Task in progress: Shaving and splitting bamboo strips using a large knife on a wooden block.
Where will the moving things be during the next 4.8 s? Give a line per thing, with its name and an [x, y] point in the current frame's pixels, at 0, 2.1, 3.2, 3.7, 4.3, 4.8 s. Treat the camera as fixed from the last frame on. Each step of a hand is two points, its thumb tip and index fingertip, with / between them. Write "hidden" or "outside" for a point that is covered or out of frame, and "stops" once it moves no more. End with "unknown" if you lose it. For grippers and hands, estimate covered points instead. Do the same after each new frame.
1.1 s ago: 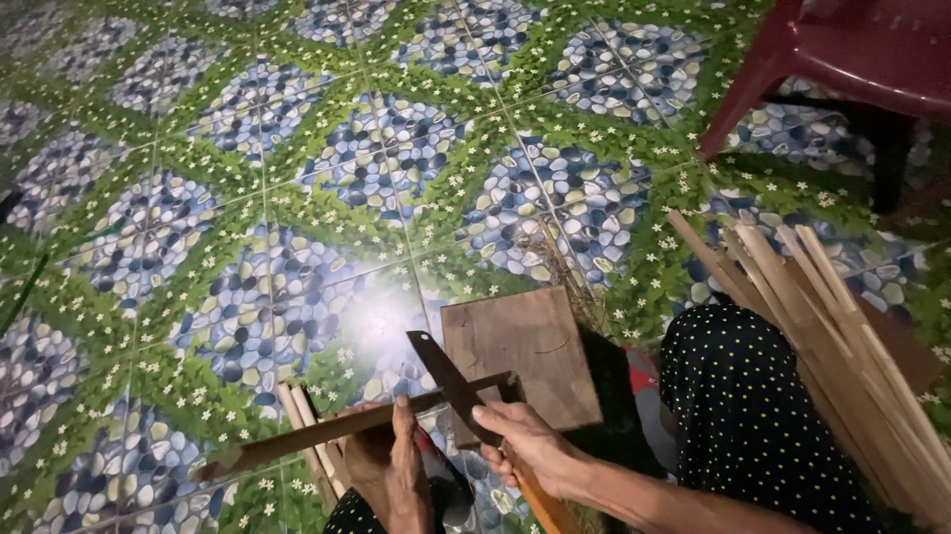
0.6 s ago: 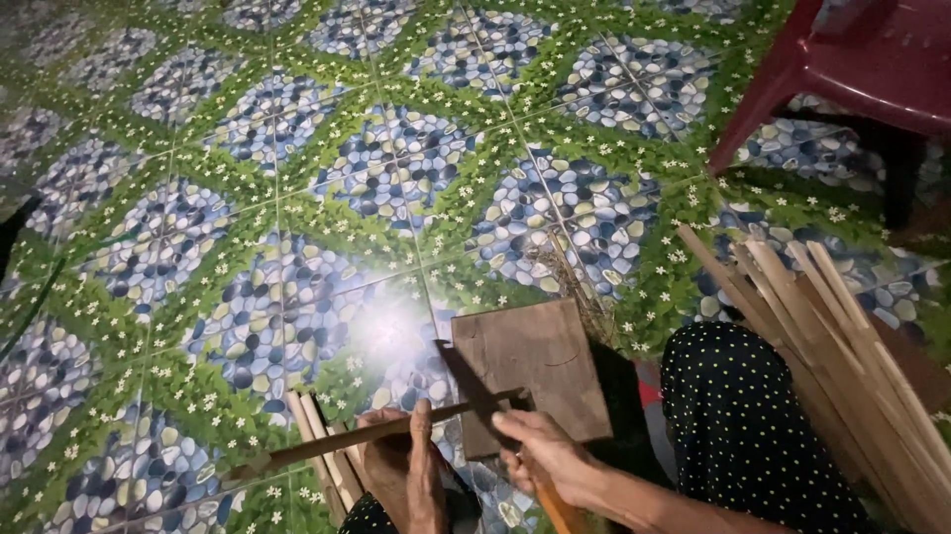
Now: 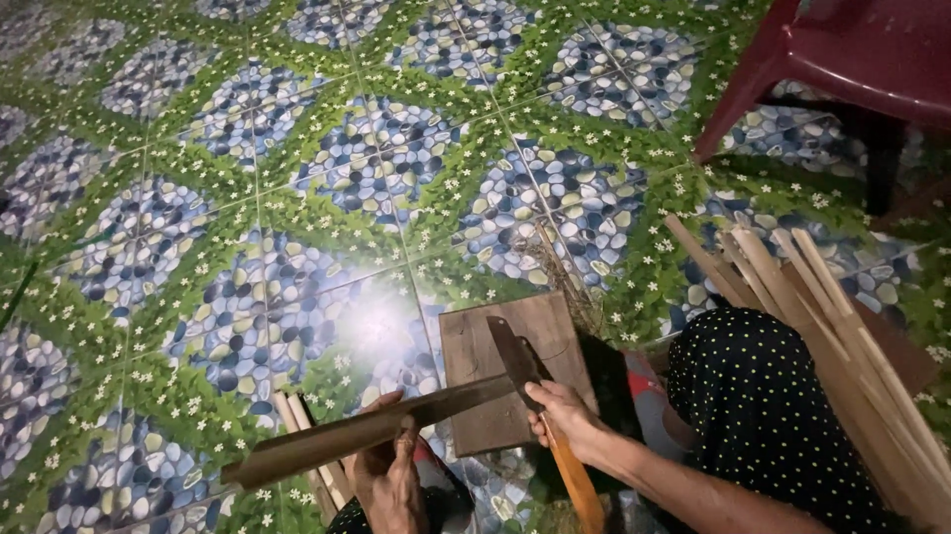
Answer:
large knife with orange handle: [539, 411] [546, 394] [513, 412] [495, 429] [543, 406] [536, 410]
left hand: [388, 421]/[396, 400] [386, 429]/[375, 417] [427, 412]/[420, 408] [414, 424]/[395, 407] [407, 419]/[390, 419] [418, 418]/[396, 412]
right hand: [526, 386]/[526, 386] [534, 372]/[532, 376] [498, 396]/[502, 409] [482, 413]/[486, 427] [526, 381]/[526, 393] [517, 385]/[521, 395]

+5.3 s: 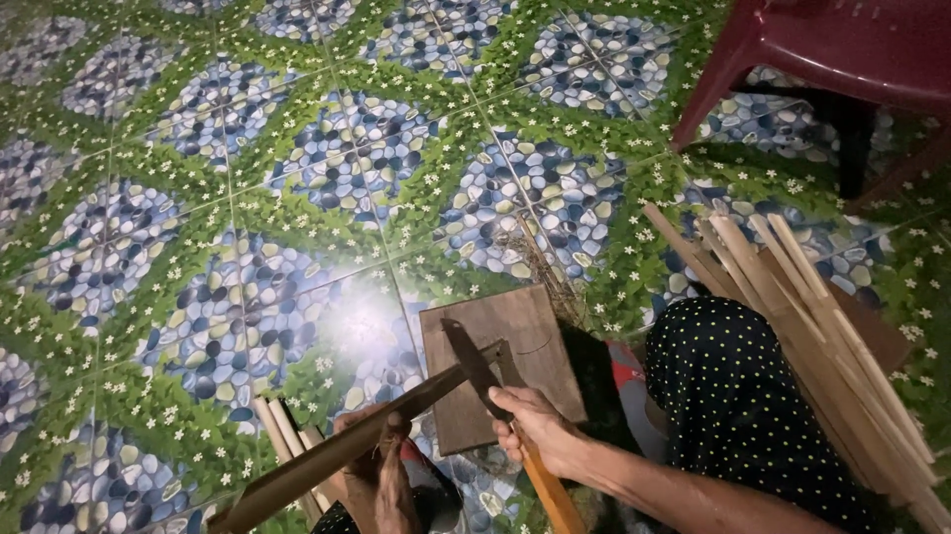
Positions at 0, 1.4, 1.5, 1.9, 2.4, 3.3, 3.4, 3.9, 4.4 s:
large knife with orange handle: [505, 417] [500, 411] [488, 423] [505, 398] [510, 414] [519, 406] [521, 404] [528, 401] [531, 385]
left hand: [380, 432]/[364, 421] [380, 419]/[361, 407] [378, 418]/[361, 406] [371, 415]/[359, 404] [398, 417]/[383, 418] [390, 405]/[374, 388] [389, 403]/[376, 391] [378, 414]/[366, 405] [399, 424]/[399, 414]
right hand: [488, 394]/[487, 406] [483, 394]/[484, 408] [472, 407]/[467, 418] [488, 379]/[486, 390] [495, 400]/[492, 402] [501, 386]/[502, 393] [501, 385]/[503, 391] [513, 379]/[524, 371] [520, 361]/[523, 356]

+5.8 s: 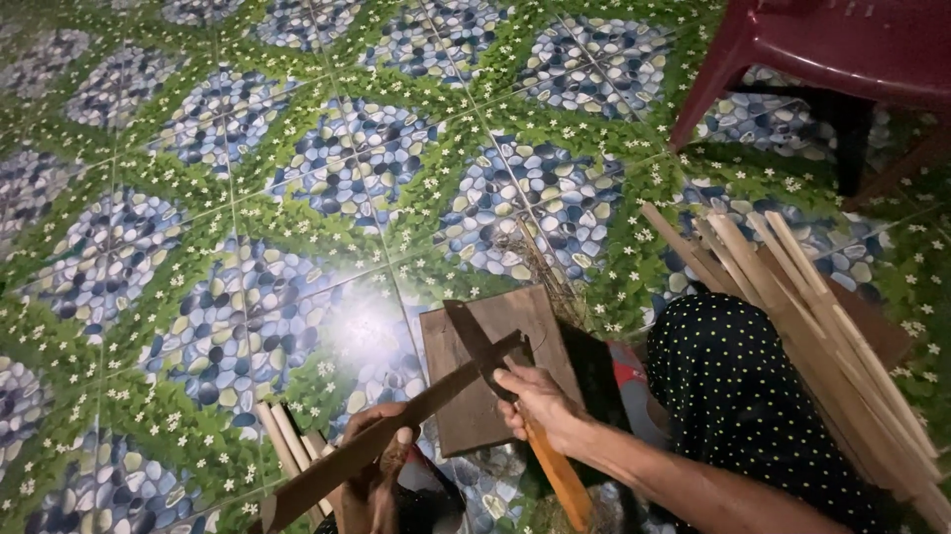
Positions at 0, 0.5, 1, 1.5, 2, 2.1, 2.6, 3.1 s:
large knife with orange handle: [510, 399] [485, 417] [501, 402] [480, 417] [487, 416] [487, 415] [480, 421] [510, 408]
left hand: [401, 435]/[395, 414] [404, 422]/[397, 406] [406, 419]/[399, 402] [400, 414]/[389, 402] [396, 419]/[375, 401] [397, 420]/[373, 402] stops
right hand: [493, 383]/[489, 392] [472, 398]/[464, 399] [483, 386]/[482, 400] [465, 399]/[470, 412] [471, 397]/[473, 410] [472, 396]/[473, 407] [469, 405]/[463, 413] [496, 386]/[494, 402]

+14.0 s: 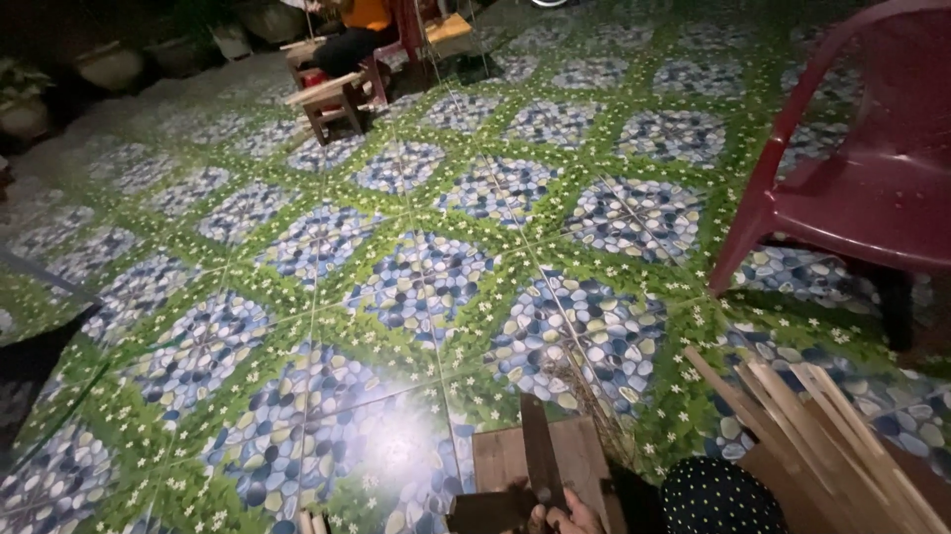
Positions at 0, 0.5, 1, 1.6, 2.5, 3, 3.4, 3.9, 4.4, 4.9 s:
large knife with orange handle: [553, 501] [562, 504] [573, 508] outside outside [599, 508] [588, 501] [580, 493] [576, 506] [576, 506]
wide brown bamboo strip: hidden hidden hidden outside [447, 529] [456, 529] [457, 524] [461, 515] [513, 516] [463, 492]

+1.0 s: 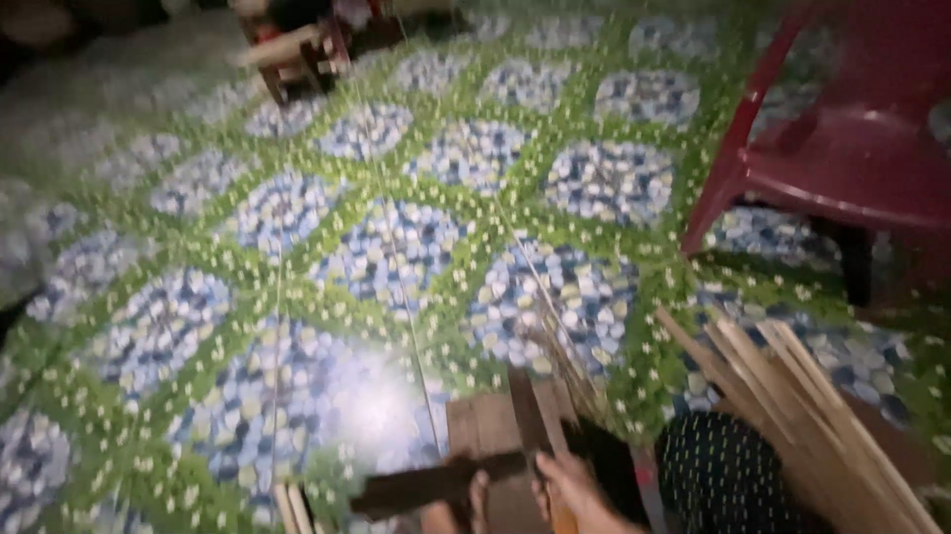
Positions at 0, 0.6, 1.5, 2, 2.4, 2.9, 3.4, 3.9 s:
large knife with orange handle: [544, 467] [528, 512] [532, 504] [571, 465] [560, 459] [552, 452] [545, 466] [545, 466]
wide brown bamboo strip: hidden [416, 498] [419, 492] [428, 492] [428, 487] [433, 479] [486, 477] [436, 456]
right hand: [538, 456]/[535, 462] [524, 490]/[534, 499] [523, 480]/[525, 497] [557, 473]/[570, 440] [577, 497]/[559, 439] [551, 474]/[549, 443] [514, 480]/[502, 462] [510, 504]/[494, 491]

